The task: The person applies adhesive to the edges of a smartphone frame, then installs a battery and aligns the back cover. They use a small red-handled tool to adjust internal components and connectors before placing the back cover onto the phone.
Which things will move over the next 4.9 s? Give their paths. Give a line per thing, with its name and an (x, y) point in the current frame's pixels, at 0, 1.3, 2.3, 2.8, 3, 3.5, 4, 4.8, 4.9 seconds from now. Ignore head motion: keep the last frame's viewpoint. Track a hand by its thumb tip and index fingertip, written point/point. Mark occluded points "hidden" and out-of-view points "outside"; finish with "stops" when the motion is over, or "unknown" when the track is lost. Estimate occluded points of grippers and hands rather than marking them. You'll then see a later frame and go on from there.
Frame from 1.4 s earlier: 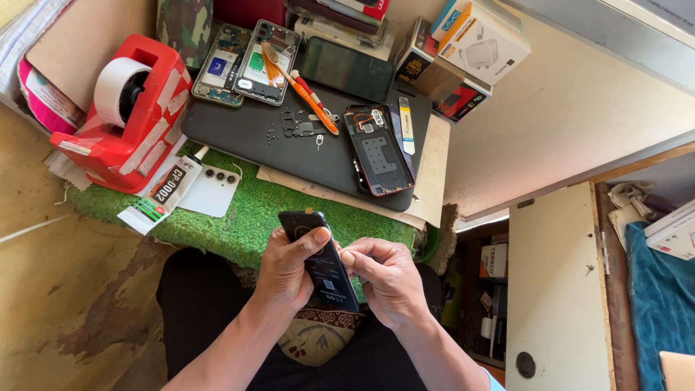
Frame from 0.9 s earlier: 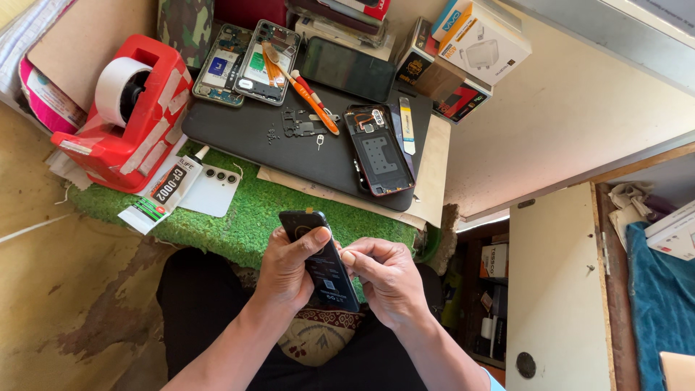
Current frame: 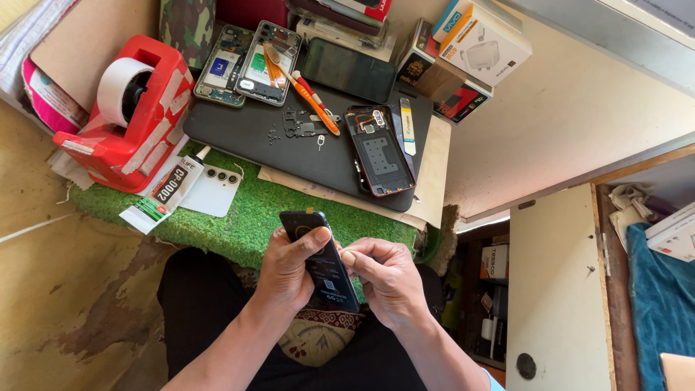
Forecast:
opened black smartphone with white battery: (320, 262) (333, 231) (305, 229) (311, 243) (319, 244) (336, 248) (353, 248) stops
black phone back cover with copper flex cable: (379, 150) (379, 150) (379, 150) (374, 151) (395, 127) (348, 73) (348, 81) stops
small black motherboard cover plate: hidden hidden hidden hidden (370, 173) (370, 173) (374, 171) (373, 200) (365, 207)
left hand: (323, 233)/(322, 235) (319, 226)/(325, 206) (296, 233)/(305, 231) (296, 236)/(309, 228) (304, 236)/(317, 227) (324, 251)/(322, 236) (358, 295)/(350, 264) (318, 236)/(321, 230) (300, 209)/(303, 207)
right hand: (348, 256)/(346, 257) (352, 256)/(350, 245) (320, 268)/(335, 240) (366, 194)/(405, 161) (394, 179)/(428, 141) (379, 103)/(381, 56) (382, 177)/(373, 141) (375, 208)/(374, 177) (359, 217)/(359, 195)

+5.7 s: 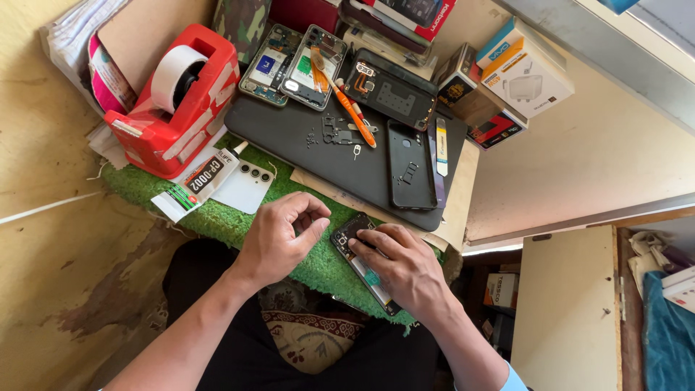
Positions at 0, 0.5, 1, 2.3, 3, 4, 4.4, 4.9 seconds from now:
left hand: (327, 219)/(325, 216) (340, 246)/(352, 238) (382, 295)/(367, 236) (374, 292)/(360, 235) (363, 289)/(352, 231) (363, 285)/(353, 236) stops
right hand: (375, 264)/(351, 240) (381, 267)/(354, 238) (439, 188)/(437, 182) (412, 229)/(417, 227) (373, 244)/(374, 234) (407, 209)/(401, 206) (373, 106)/(374, 102) (363, 102)/(363, 96)

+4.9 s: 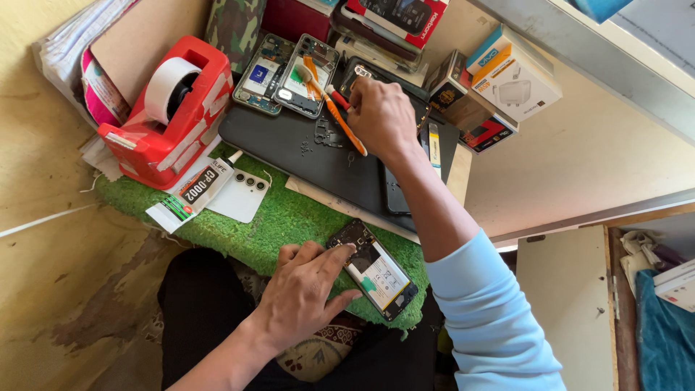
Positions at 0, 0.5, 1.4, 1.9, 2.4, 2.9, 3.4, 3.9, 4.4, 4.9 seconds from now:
small red-handled screwdriver: (343, 102) (425, 178) (391, 222) (381, 220) (373, 233) (373, 236) (374, 233) (376, 228) (374, 230) (380, 230)
left hand: (359, 294)/(346, 244) (367, 291)/(358, 240) (366, 292)/(358, 246) (365, 293)/(358, 246) (368, 300)/(361, 250) (374, 317)/(358, 256) (370, 331)/(361, 255) (366, 334)/(359, 256) (363, 330)/(359, 254) (365, 328)/(356, 253)
right hand: (356, 111)/(356, 105) (418, 189)/(442, 151) (381, 233)/(407, 197) (381, 227)/(388, 198) (378, 235)/(374, 215) (367, 234)/(374, 212) (375, 242)/(374, 218) (373, 236)/(377, 207) (372, 235)/(373, 210) (381, 231)/(389, 198)

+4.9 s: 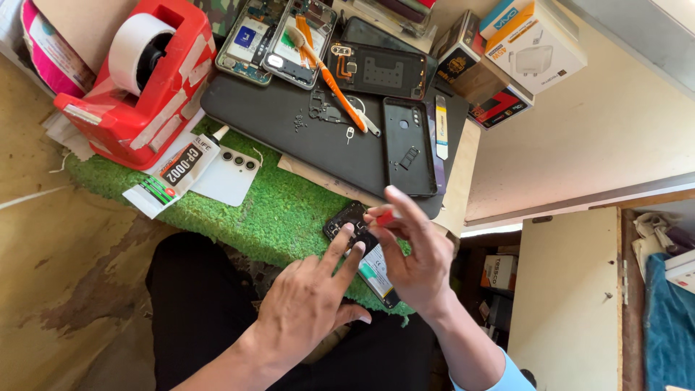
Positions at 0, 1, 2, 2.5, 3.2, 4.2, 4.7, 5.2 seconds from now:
small red-handled screwdriver: (382, 218) (447, 151) (370, 198) (363, 199) (336, 213) (331, 215) stops
left hand: (365, 324)/(356, 243) (367, 323)/(363, 241) (360, 336)/(352, 242) (358, 337)/(349, 246) (355, 337)/(338, 261) (357, 334)/(340, 258) (357, 336)/(340, 262) (359, 336)/(339, 264)
right hand: (383, 219)/(394, 184) (435, 157)/(481, 118) (361, 210)/(389, 164) (354, 210)/(377, 165) (327, 219)/(334, 176) (331, 214)/(316, 195) (315, 220)/(312, 193) (333, 218)/(307, 201)

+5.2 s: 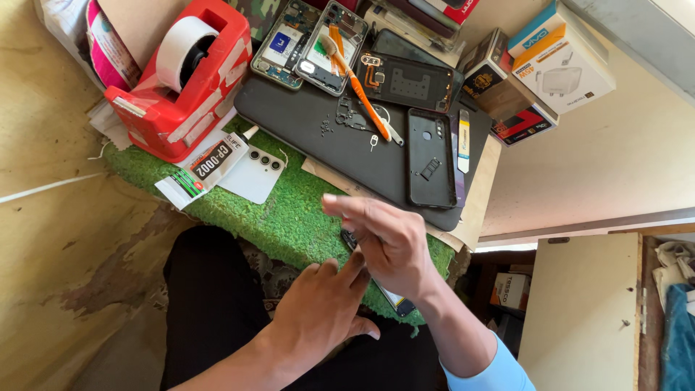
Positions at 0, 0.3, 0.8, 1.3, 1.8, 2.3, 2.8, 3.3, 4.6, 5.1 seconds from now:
small red-handled screwdriver: (354, 215) (353, 213) (359, 219) (469, 153) (465, 151) (472, 156) (448, 203) (425, 200) (424, 202) (412, 195)
left hand: (375, 340)/(358, 268) (374, 340)/(361, 263) (371, 339)/(359, 268) (379, 339)/(381, 243) stops
right hand: (360, 222)/(339, 203) (351, 220)/(345, 195) (364, 227)/(359, 187) (459, 156)/(504, 122) (451, 156)/(497, 116) (458, 161)/(508, 120) (439, 211)/(476, 170) (416, 205)/(447, 175) (413, 206)/(445, 175) (402, 201)/(428, 165)

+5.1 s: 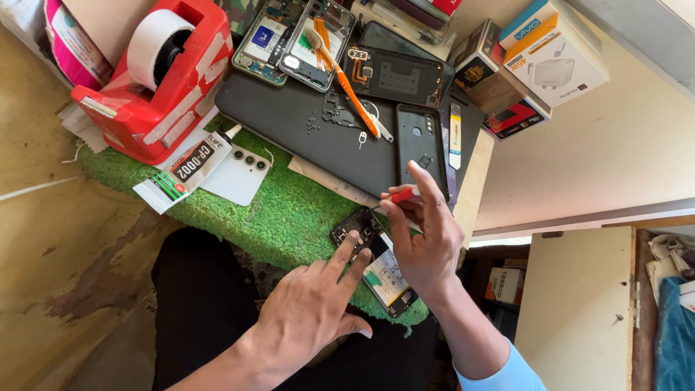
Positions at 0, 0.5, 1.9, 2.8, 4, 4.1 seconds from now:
small red-handled screwdriver: (399, 197) (395, 195) (399, 190) (400, 193) (476, 138) (479, 113)
left hand: (367, 339)/(364, 246) (368, 342)/(367, 248) (376, 317)/(374, 252) (377, 324)/(376, 255) (381, 313)/(378, 253) (382, 313)/(378, 253)
right hand: (389, 202)/(414, 164) (383, 193)/(390, 166) (398, 186)/(393, 163) (388, 202)/(400, 171) (471, 136)/(510, 101) (472, 113)/(508, 79)

